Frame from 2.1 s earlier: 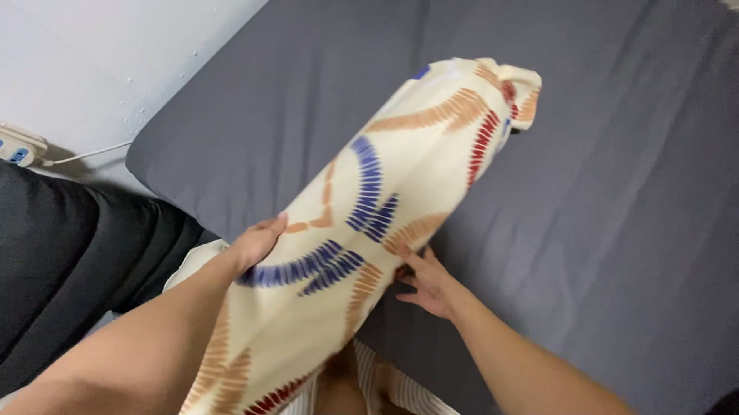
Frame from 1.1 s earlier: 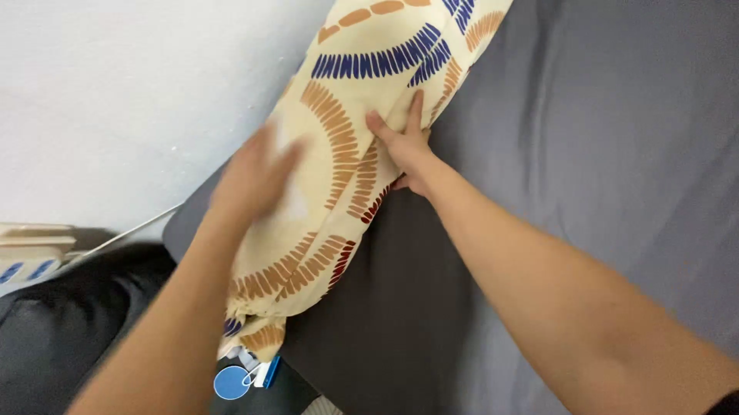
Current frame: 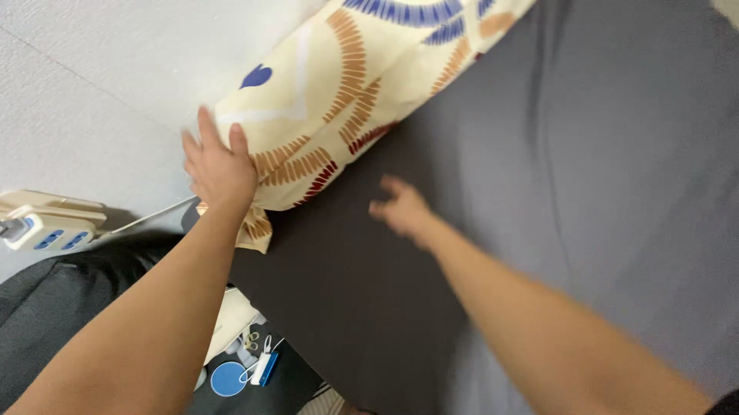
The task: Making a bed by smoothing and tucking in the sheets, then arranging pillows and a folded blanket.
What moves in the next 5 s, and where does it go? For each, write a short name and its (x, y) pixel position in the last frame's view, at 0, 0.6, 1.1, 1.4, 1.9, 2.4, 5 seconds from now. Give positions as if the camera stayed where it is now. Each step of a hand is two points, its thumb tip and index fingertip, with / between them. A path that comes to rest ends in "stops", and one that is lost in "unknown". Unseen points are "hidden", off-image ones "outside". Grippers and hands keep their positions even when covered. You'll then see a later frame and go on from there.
cream patterned bolster pillow: (364, 52) (382, 152) stops
dark gray bed sheet: (577, 161) (577, 161) (562, 208) (531, 210) (518, 185) (529, 168) (537, 164)
left hand: (242, 132)/(204, 117) (357, 268)/(347, 257) (397, 227)/(405, 247) (381, 233)/(407, 251) (389, 229)/(415, 233) (409, 242)/(428, 237) unknown
right hand: (371, 208)/(384, 179) (441, 320)/(441, 292) (441, 317)/(445, 296) (424, 324)/(439, 291) (421, 303)/(432, 273) (429, 294)/(433, 280) (655, 364)/(688, 366)

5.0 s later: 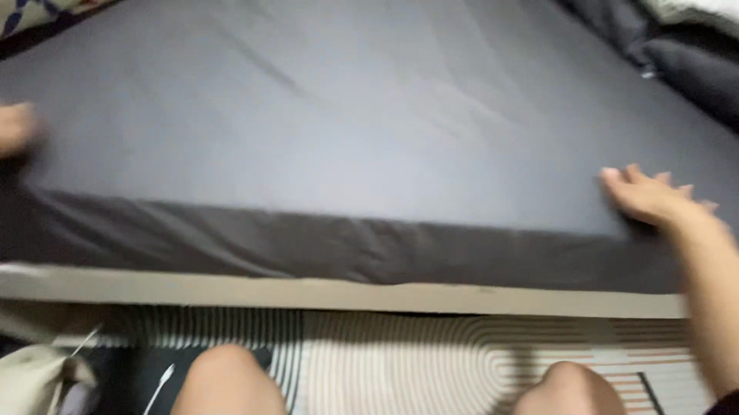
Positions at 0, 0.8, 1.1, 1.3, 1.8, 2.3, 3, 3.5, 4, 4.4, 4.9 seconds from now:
dark gray bed sheet: (369, 115) (450, 113) (478, 122) (494, 127) (520, 154) (498, 154) (529, 155) (501, 136) (407, 109) (291, 98) (292, 120)
right hand: (579, 170)/(605, 156) (660, 197)/(695, 198) (543, 181)/(560, 161) (685, 220)/(712, 205) (624, 316)/(631, 300) (727, 351)/outside outside (711, 336)/(709, 319) (313, 308)/(287, 283) (206, 294)/(142, 268) (223, 317)/(168, 291)

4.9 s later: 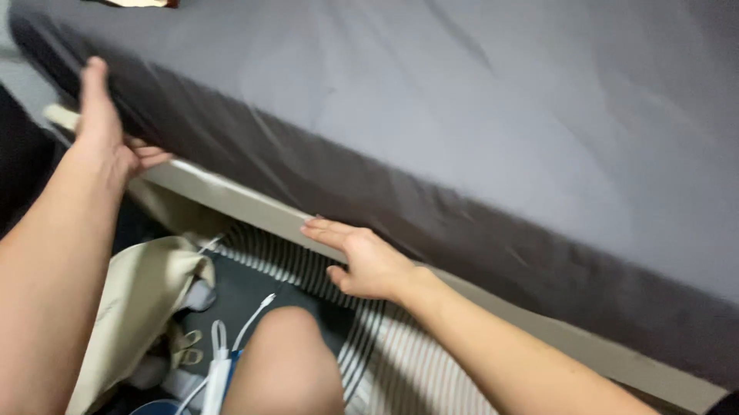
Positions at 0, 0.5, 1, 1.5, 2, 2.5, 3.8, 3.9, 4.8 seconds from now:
dark gray bed sheet: (485, 104) (565, 116) (588, 102) (556, 122) (540, 111) (588, 130) (557, 205) (564, 203) (619, 256)
left hand: (98, 54)/(130, 113) (278, 12)/outside (471, 133)/(458, 99) (455, 82)/(436, 55) (563, 133)/(555, 110) (553, 135)/(546, 110) (409, 102)/(398, 80) (467, 141)/(450, 115) (483, 284)/(448, 262)
right hand: (339, 272)/(303, 229) (356, 296)/(330, 274) (571, 189)/(583, 154) (691, 219)/(709, 205) outside (616, 153)/(626, 142) outside outside (685, 383)/(705, 374)

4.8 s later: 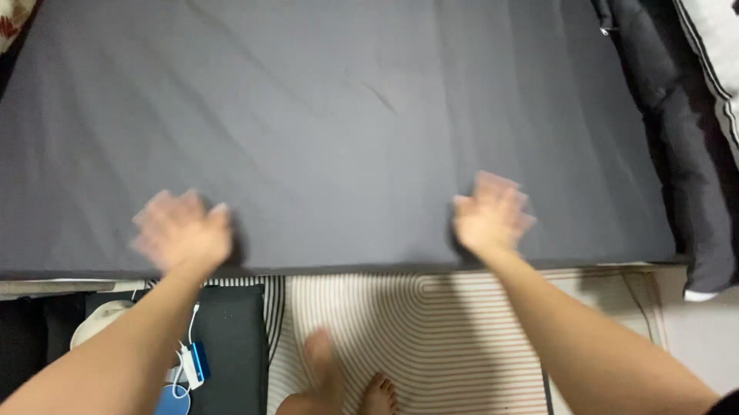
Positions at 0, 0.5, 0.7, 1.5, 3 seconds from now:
dark gray bed sheet: (346, 115) (410, 124) (417, 119) (383, 162) (257, 200)
left hand: (226, 212)/(191, 202) (310, 192)/(287, 164) (300, 159)/(267, 140) (224, 142)/(197, 128) outside
right hand: (460, 201)/(486, 181) (542, 202)/(557, 177) (567, 173)/(594, 159) (570, 145)/(595, 135) (187, 246)/(198, 199)

